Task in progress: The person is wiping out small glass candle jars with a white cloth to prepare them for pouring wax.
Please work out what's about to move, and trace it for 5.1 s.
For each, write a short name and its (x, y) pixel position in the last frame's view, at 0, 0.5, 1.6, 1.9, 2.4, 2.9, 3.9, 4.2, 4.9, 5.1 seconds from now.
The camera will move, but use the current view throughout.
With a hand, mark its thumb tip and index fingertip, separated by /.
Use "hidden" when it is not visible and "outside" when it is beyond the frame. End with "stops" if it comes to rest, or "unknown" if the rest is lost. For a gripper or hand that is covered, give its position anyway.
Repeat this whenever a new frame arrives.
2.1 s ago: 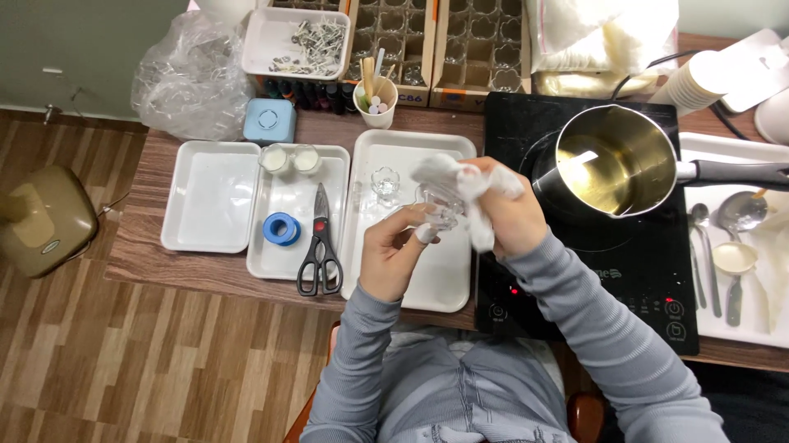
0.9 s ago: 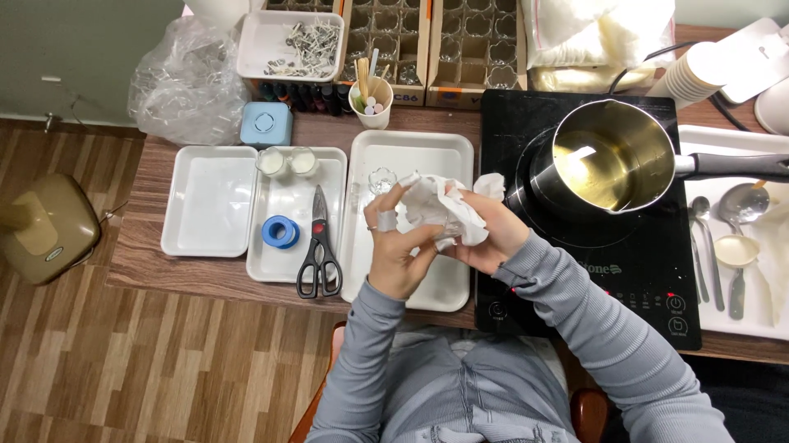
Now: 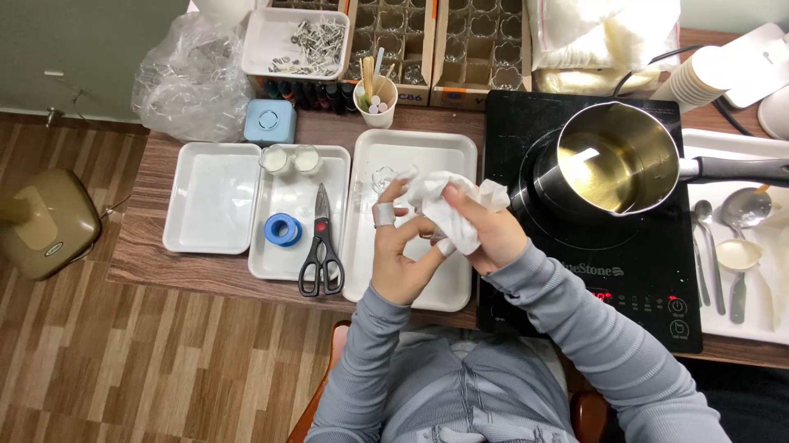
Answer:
white cloth: (451, 206) (452, 232) (457, 233) (453, 248) (445, 264) (446, 272) (461, 251) (474, 242) (438, 243) (439, 246)
small scalloped glass jar: (428, 212) (400, 191) (380, 145) stops
small scalloped glass jar: hidden hidden hidden hidden hidden hidden (522, 24) (492, 42) (418, 213) (423, 214)
left hand: (451, 244)/(442, 232) (402, 221)/(404, 211) (373, 157)/(380, 143) (397, 144)/(396, 131) (483, 73)/(483, 71) (498, 53)/(494, 48) (514, 16)/(502, 17) (475, 34)/(464, 34) (411, 208)/(402, 205) (414, 210)/(405, 206)
right hand: (454, 189)/(431, 185) (446, 225)/(429, 220) (453, 230)/(447, 223) (428, 232)/(449, 249) (434, 262)/(447, 255) (435, 271)/(450, 264) (445, 248)/(458, 243) (455, 223)/(463, 229) (442, 256)/(421, 219) (449, 255)/(425, 229)

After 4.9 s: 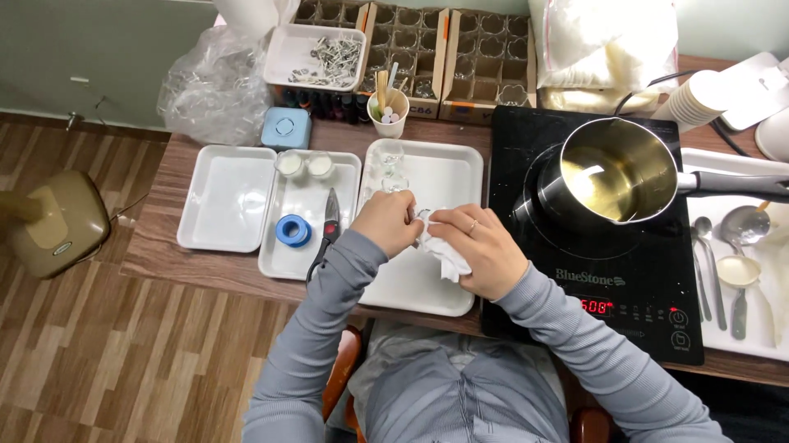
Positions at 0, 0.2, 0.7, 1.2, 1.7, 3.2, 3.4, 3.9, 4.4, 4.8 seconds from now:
white cloth: (445, 253) (445, 257) (465, 230) (474, 222) (475, 231) (476, 233) (478, 237) (471, 258) (498, 221) (483, 211)
small scalloped glass jar: (425, 225) (430, 226) (454, 208) (449, 205) (451, 212) (440, 212) (442, 217) (442, 228) (438, 225) (472, 240)
left hand: (419, 220)/(410, 217) (422, 221)/(413, 217) (438, 214)/(455, 202) (447, 228)/(448, 191) (452, 228)/(454, 195) (448, 233)/(443, 192) (451, 238)/(450, 197) (440, 241)/(443, 209) (432, 232)/(426, 204) (473, 265)/(464, 220)
right hand: (448, 266)/(430, 229) (455, 267)/(432, 240) (452, 239)/(459, 220) (465, 211)/(452, 202) (468, 225)/(455, 208) (467, 231)/(477, 212) (470, 226)/(459, 226) (452, 259)/(452, 242) (495, 205)/(487, 191) (507, 200)/(467, 187)

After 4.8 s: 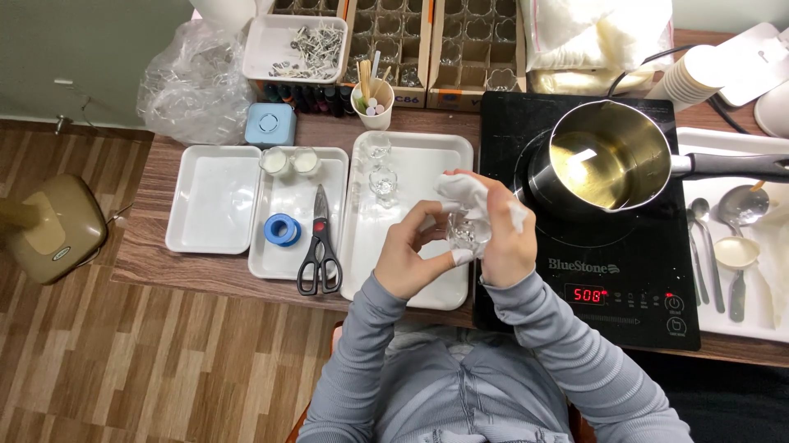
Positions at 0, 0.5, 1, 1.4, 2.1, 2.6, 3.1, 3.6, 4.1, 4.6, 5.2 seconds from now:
white cloth: (475, 199) (458, 206) (457, 203) (463, 206) (463, 231) (455, 213) (448, 207) (450, 211) (462, 232) (461, 234) (457, 227)
small scalloped glass jar: (465, 229) (437, 196) (444, 210) (453, 223) (449, 206) (438, 220) (439, 224) (440, 214) stops
left hand: (466, 255)/(456, 209) (443, 214)/(434, 211) (442, 222)/(442, 216) (451, 237)/(450, 232) (448, 235)/(445, 221) (443, 235)/(439, 227) (444, 237)/(440, 228) (444, 233)/(443, 220) (448, 249)/(441, 238) (452, 250)/(445, 234) (445, 243)/(443, 231)
right hand: (498, 187)/(458, 175) (471, 196)/(452, 175) (465, 200)/(449, 175) (477, 195)/(444, 184) (477, 192)/(446, 190) (452, 208)/(444, 186) (460, 204)/(441, 180) (459, 210)/(449, 186) (480, 198)/(440, 192) (479, 199)/(439, 191) (473, 213)/(450, 189)

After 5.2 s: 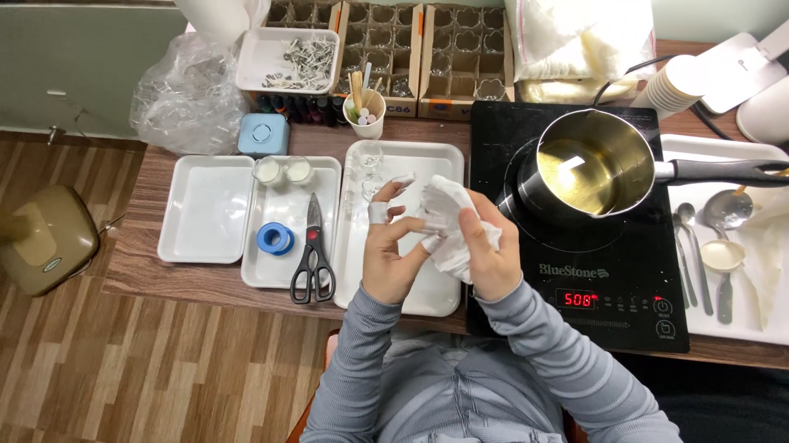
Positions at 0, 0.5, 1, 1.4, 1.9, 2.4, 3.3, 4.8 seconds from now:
white cloth: (451, 225) (461, 226) (461, 230) (463, 231) (461, 236) (463, 231) (464, 239) (443, 260)
small scalloped glass jar: (439, 215) (439, 209) (438, 207) (444, 211) (444, 220) (445, 216) (444, 230) (418, 228)
left hand: (439, 242)/(438, 230) (437, 234)/(433, 223) (429, 237)/(433, 223) (435, 241)/(440, 228) (450, 246)/(446, 233) (452, 240)/(442, 231) (459, 256)/(439, 215) (424, 251)/(415, 206)
right hand: (466, 210)/(444, 189) (466, 200)/(443, 181) (470, 201)/(446, 183) (477, 197)/(448, 187) (474, 190)/(434, 195) (474, 198)/(457, 216) (477, 214)/(459, 230) (449, 238)/(438, 205)

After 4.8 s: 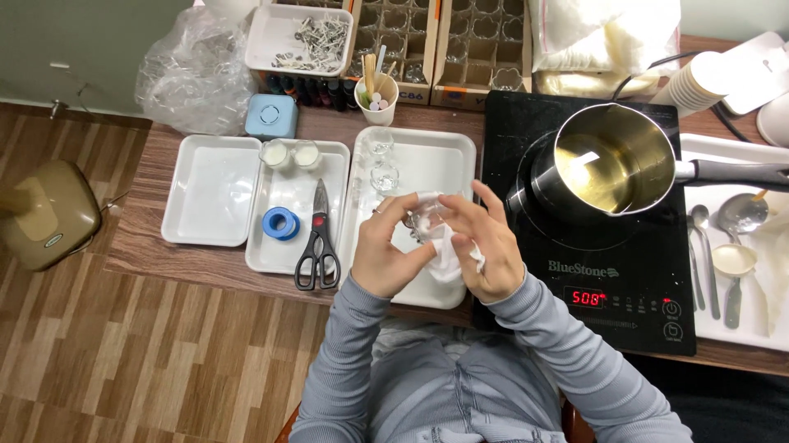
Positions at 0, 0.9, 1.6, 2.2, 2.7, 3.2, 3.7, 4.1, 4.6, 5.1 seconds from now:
white cloth: (451, 255) (448, 255) (445, 254) (448, 267) (477, 245) (479, 225) (457, 227) (456, 235) (452, 240) (448, 244)
small scalloped glass jar: (427, 220) (426, 219) (421, 229) (427, 242) (437, 236) (415, 168) (419, 156) hidden hidden hidden
left hand: (431, 244)/(424, 197) (433, 237)/(423, 192) (436, 247)/(411, 190) (439, 261)/(434, 203) (441, 262)/(443, 212) (426, 184)/(409, 148) (424, 174)/(412, 151) (443, 144)/(436, 116) (513, 78)/(512, 80) (531, 76)/(519, 74)
right hand: (458, 231)/(448, 198) (445, 228)/(445, 189) (435, 243)/(426, 205) (445, 248)/(440, 224) (494, 214)/(495, 203) (479, 185)/(481, 174) (440, 232)/(443, 214) (443, 233)/(438, 217) (438, 237)/(437, 223) (433, 240)/(433, 225)

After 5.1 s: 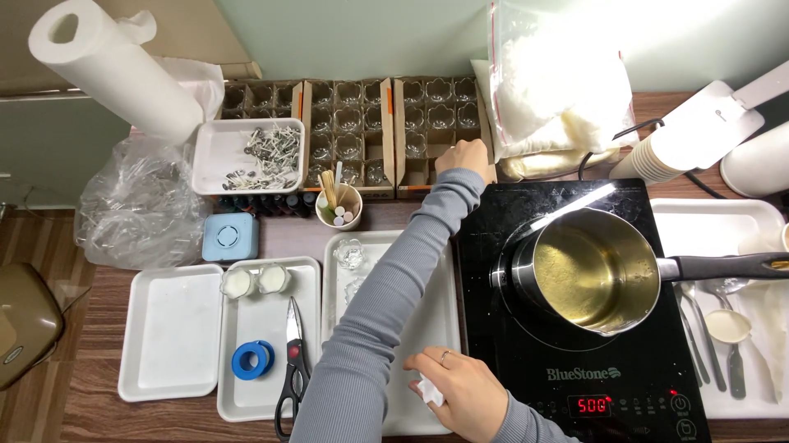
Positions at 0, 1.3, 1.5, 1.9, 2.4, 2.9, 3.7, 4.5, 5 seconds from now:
white cloth: (429, 391) (452, 363) (444, 360) (427, 354) (437, 358) (428, 378) (429, 367) (432, 365) (415, 386)
small scalloped glass jar: hidden (392, 305) (411, 338) (406, 357) (422, 365) (409, 388) (411, 393) (406, 373) (400, 387)
left hand: (491, 167)/(479, 164) (412, 327)/(370, 272) (424, 367)/(402, 312) (434, 374)/(396, 330) (428, 386)/(417, 340) (426, 429)/(407, 347) (427, 415)/(407, 355) (416, 393)/(391, 347) (411, 408)/(396, 351)
right hand: (413, 388)/(410, 369) (455, 344)/(463, 340) (447, 346)/(459, 343) (436, 368)/(431, 355) (435, 407)/(431, 366) (450, 414)/(423, 411) (452, 394)/(427, 384) (442, 373)/(436, 363) (440, 408)/(417, 387)

